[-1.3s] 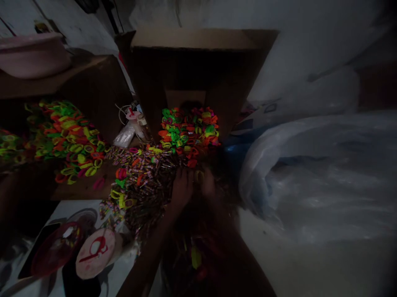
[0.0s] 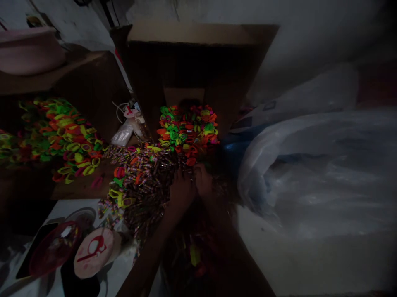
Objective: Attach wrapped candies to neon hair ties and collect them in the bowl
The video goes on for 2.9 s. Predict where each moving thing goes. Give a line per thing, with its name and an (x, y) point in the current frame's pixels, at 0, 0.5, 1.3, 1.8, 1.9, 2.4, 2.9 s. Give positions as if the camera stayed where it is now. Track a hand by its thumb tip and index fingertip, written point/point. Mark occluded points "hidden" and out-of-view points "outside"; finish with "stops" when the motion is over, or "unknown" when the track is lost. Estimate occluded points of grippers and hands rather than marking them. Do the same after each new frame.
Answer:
yellow hair tie: hidden hidden (199, 198) (206, 247) stops
left hand: (192, 180)/(188, 173) (191, 180)/(193, 172) (190, 187)/(188, 195) (177, 181)/(181, 169) (178, 181)/(182, 170) (183, 169)/(180, 170) (186, 171)/(185, 168)
right hand: (197, 169)/(193, 168) (197, 169)/(192, 168) (204, 164)/(201, 160) (195, 170)/(192, 162) (195, 166)/(194, 161) (194, 165)/(192, 163) (195, 163)/(190, 164)

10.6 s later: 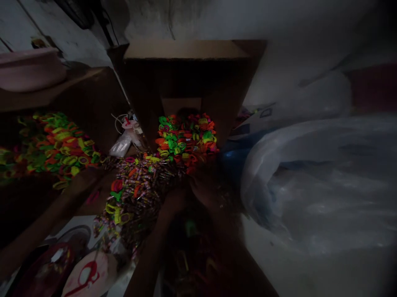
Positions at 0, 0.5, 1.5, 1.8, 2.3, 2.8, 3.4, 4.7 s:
orange hair tie: (190, 170) (190, 170) (190, 175) (187, 175) (201, 179) (195, 181) hidden hidden
left hand: (188, 197)/(193, 182) (187, 195)/(192, 182) (177, 175)/(179, 175) (184, 178)/(184, 175) (190, 182)/(193, 180) (191, 182)/(193, 177) (189, 184)/(193, 178) (191, 186)/(193, 177)
right hand: (190, 179)/(187, 174) (190, 183)/(185, 175) (192, 175)/(187, 173) (190, 175)/(186, 169) (201, 170)/(195, 175) (200, 169)/(192, 173) (199, 170)/(191, 175) (196, 174)/(190, 175)

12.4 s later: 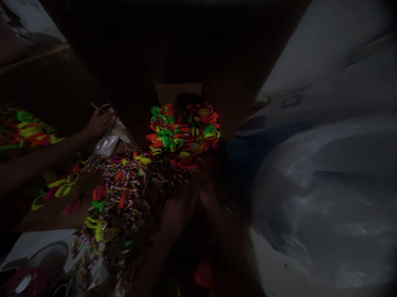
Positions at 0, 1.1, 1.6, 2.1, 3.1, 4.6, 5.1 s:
yellow hair tie: hidden hidden hidden hidden hidden (188, 190) (188, 181)
left hand: (192, 193)/(193, 186) (194, 193)/(193, 182) (192, 195)/(192, 185) (177, 191)/(176, 183) (178, 188)/(181, 180) (178, 191)/(184, 180) (180, 188)/(179, 175)
right hand: (196, 174)/(196, 171) (194, 177)/(194, 174) (194, 177)/(193, 174) (193, 178)/(192, 174) (189, 180)/(190, 170) (186, 176)/(181, 178) (188, 182)/(184, 178)

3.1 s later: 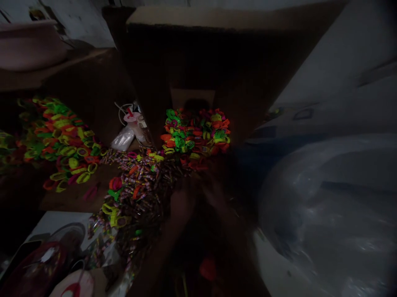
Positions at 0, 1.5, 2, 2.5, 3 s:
yellow hair tie: hidden (198, 188) (199, 180) (201, 179) (202, 178)
left hand: (190, 185)/(192, 179) (190, 187)/(196, 178) (192, 184)/(191, 173) (198, 184)/(194, 180) (197, 183)/(192, 174)
right hand: (200, 179)/(201, 170) (198, 175)/(192, 177) (199, 180)/(195, 177) (205, 183)/(197, 173) (205, 182)/(198, 171)

